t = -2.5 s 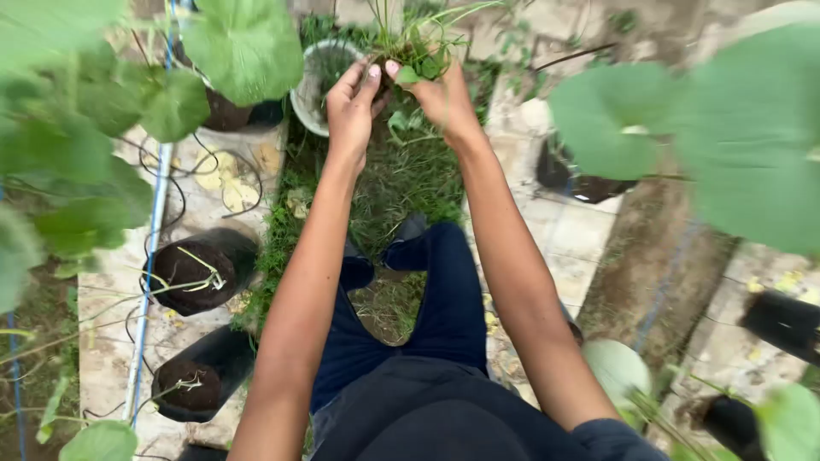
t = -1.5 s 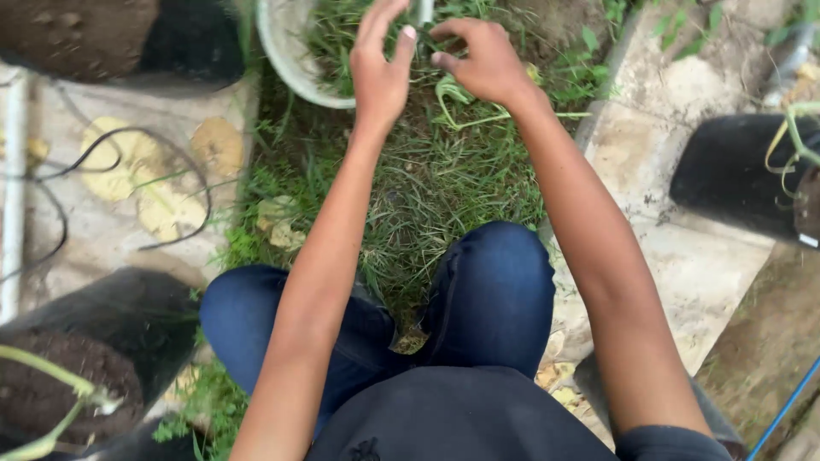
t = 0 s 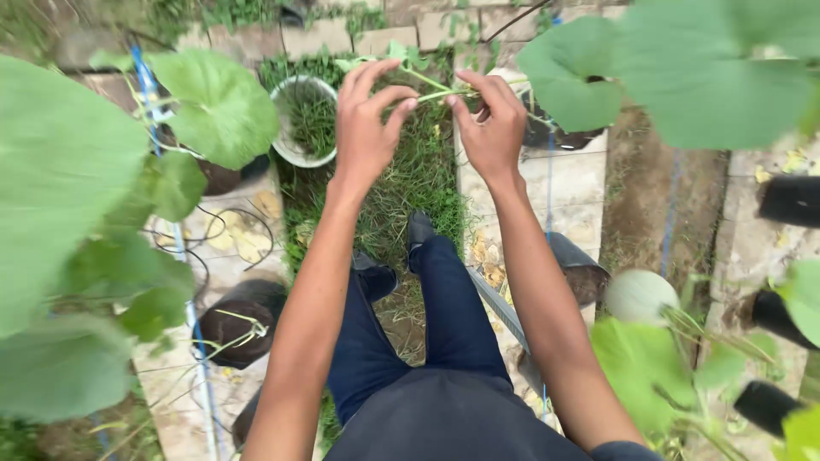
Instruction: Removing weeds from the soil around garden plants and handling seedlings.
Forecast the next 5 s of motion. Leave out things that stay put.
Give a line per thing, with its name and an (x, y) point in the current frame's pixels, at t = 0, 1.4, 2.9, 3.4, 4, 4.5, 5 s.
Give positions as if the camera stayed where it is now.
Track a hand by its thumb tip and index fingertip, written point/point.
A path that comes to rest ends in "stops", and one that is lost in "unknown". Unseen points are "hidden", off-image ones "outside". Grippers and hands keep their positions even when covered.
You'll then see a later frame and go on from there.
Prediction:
long pale vine cutting with wilted leaf: (425, 92) (356, 105) (366, 87) stops
left hand: (412, 107)/(411, 96) (333, 112)/(339, 107) (438, 112)/(437, 94) (440, 106)/(441, 91) (440, 106)/(445, 95) (443, 100)/(448, 92) (454, 96)/(459, 90)
right hand: (449, 100)/(459, 72) (362, 106)/(361, 99) (449, 109)/(466, 94) (454, 106)/(454, 97) (455, 106)/(453, 102) (454, 103)/(455, 100) (455, 93)/(462, 92)

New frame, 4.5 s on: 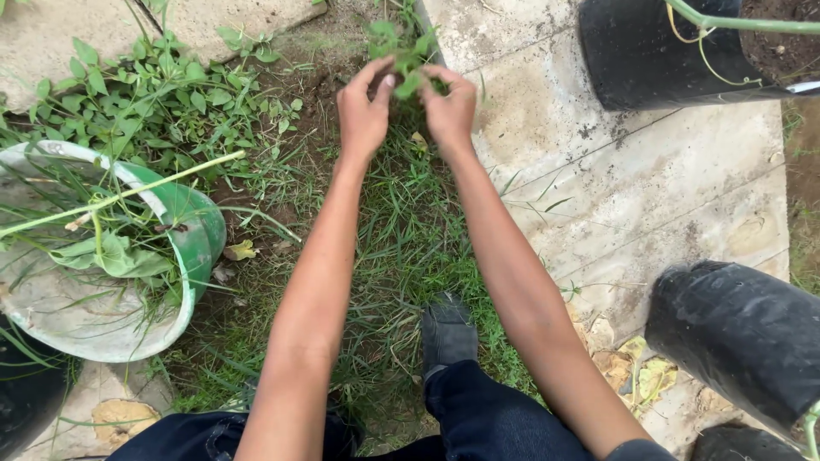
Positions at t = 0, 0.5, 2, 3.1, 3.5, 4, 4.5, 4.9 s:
broad-leaved weed: (407, 61) (402, 25) hidden hidden hidden hidden hidden hidden
grass clump with soil-covered roots: hidden (374, 150) (371, 132) (371, 142) (402, 106) (349, 140) (354, 145) (337, 150)
left hand: (390, 82)/(391, 59) (398, 60)/(404, 35) (354, 125)/(360, 123) (333, 131)/(334, 126) (327, 128)/(329, 126) (315, 132)/(316, 127) (316, 136)/(317, 133) (317, 140)/(318, 137)
right hand: (418, 76)/(415, 68) (397, 49)/(414, 35) (397, 142)/(384, 121) (397, 148)/(384, 135) (383, 122)/(392, 117) (345, 153)/(358, 124) (352, 145)/(366, 132) (360, 157)/(347, 139)

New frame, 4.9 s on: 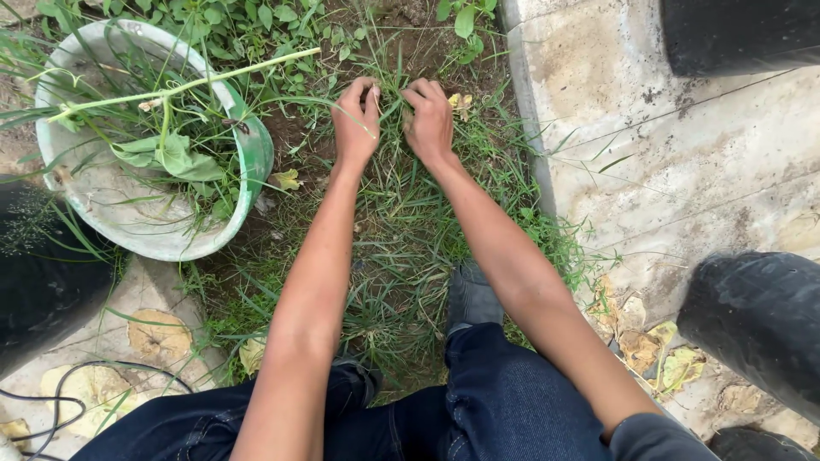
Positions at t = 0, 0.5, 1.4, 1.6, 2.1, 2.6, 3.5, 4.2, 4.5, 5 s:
grass clump with soil-covered roots: (392, 100) (432, 57) hidden hidden hidden hidden hidden hidden hidden hidden
left hand: (374, 86)/(375, 84) (400, 56)/(402, 52) unknown
right hand: (412, 113)/(403, 91) (425, 74)/(440, 73) unknown

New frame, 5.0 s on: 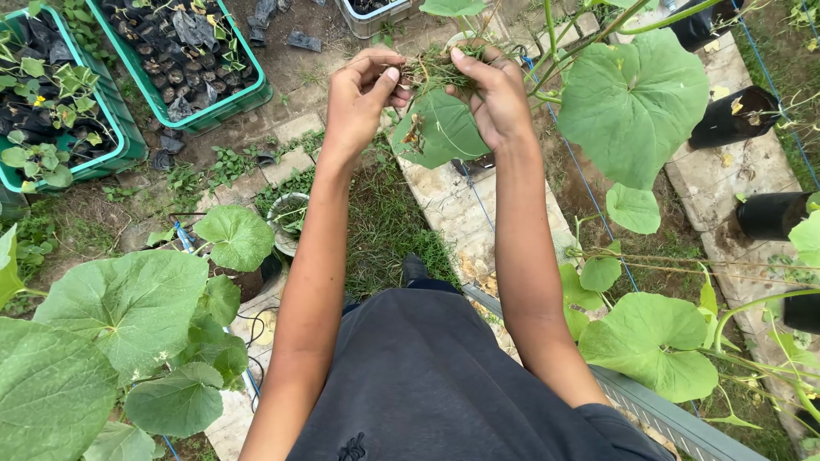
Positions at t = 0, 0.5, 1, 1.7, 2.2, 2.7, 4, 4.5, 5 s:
grass clump with soil-covered roots: (443, 69) (458, 72) (469, 62) (462, 48) (499, 35) (426, 88) (321, 176) (326, 215) (318, 245)
small withered yellow-brown leaf: (414, 133) (414, 133) (414, 133) (414, 133) (423, 134) (370, 135) (309, 177) (317, 216) (317, 226)
left hand: (393, 71)/(401, 60) (417, 82)/(418, 78) (405, 67)/(407, 62) (438, 104)/(431, 99) (421, 125)/(422, 121) (350, 119)/(354, 122) (337, 206)/(340, 204) (305, 228)/(304, 222) (305, 241)/(297, 236)
right hand: (460, 54)/(460, 44) (432, 79)/(438, 70) (451, 63)/(459, 56) (442, 46)/(452, 34) (477, 38)/(484, 28) (400, 97)/(405, 86) (316, 175)/(322, 163) (321, 213)/(319, 206) (314, 240)/(302, 238)

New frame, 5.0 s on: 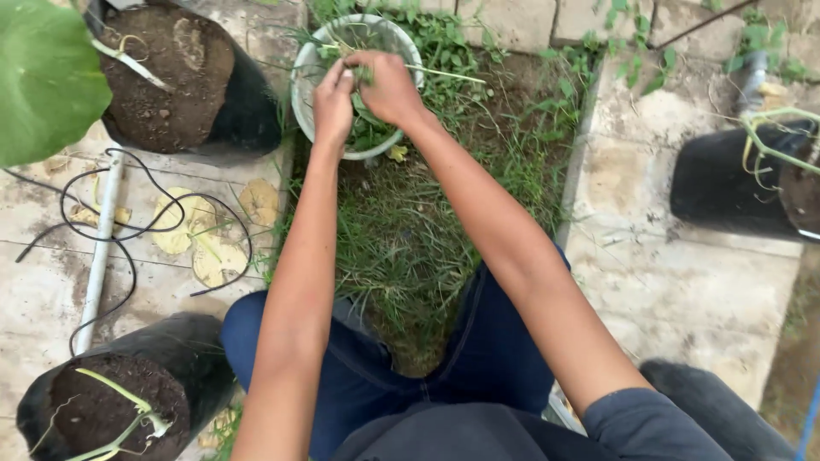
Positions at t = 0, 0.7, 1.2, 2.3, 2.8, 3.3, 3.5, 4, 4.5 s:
green and white plastic bucket: (356, 86) (356, 86) (371, 76) (538, 97) (549, 106) (562, 117) stops
grass clump with soil-covered roots: (360, 74) (363, 97) (520, 105) stops
small withered yellow-brown leaf: (392, 44) (373, 89) (373, 89) hidden hidden hidden hidden hidden hidden
left hand: (348, 73)/(342, 55) (356, 113)/(354, 101) (355, 127)/(360, 106) (489, 125)/(509, 100) (452, 79)/(453, 61) (423, 77)/(423, 57) (443, 90)/(445, 71) (443, 123)/(442, 112) (447, 126)/(442, 112)
right hand: (365, 83)/(345, 57) (392, 122)/(386, 98) (436, 76)/(440, 58) (592, 110)/(608, 108) unknown

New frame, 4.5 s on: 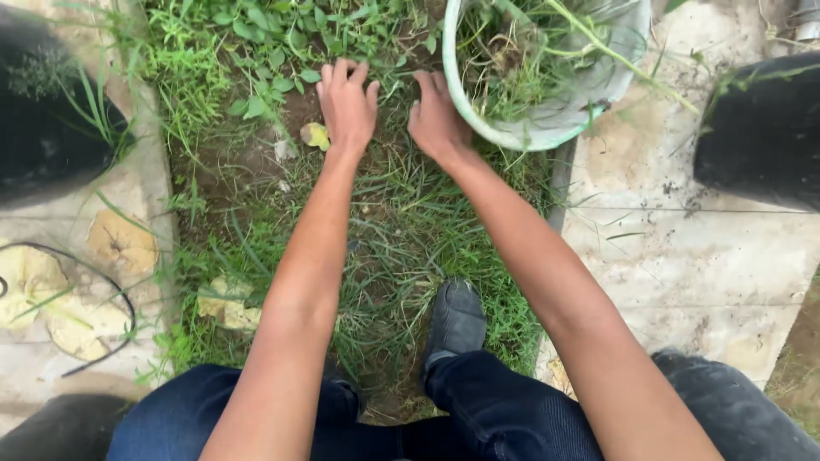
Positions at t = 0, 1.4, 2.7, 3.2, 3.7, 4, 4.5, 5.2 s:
small grass tuft: (392, 74) (383, 72) (385, 68) (380, 73) (378, 71) (379, 74) (384, 76) (374, 69)
left hand: (378, 83)/(368, 62) (373, 79)/(378, 70) (374, 60)/(371, 62) (370, 75)/(370, 67) (377, 79)/(373, 69) (371, 92)/(375, 69) (367, 85)/(378, 70) (377, 83)/(376, 61)
right hand: (419, 105)/(420, 73) (396, 103)/(389, 83) (389, 90)/(396, 66) (395, 91)/(390, 75) (389, 81)/(390, 77) (391, 80)/(393, 79) (390, 83)/(392, 80) (387, 76)/(392, 74)

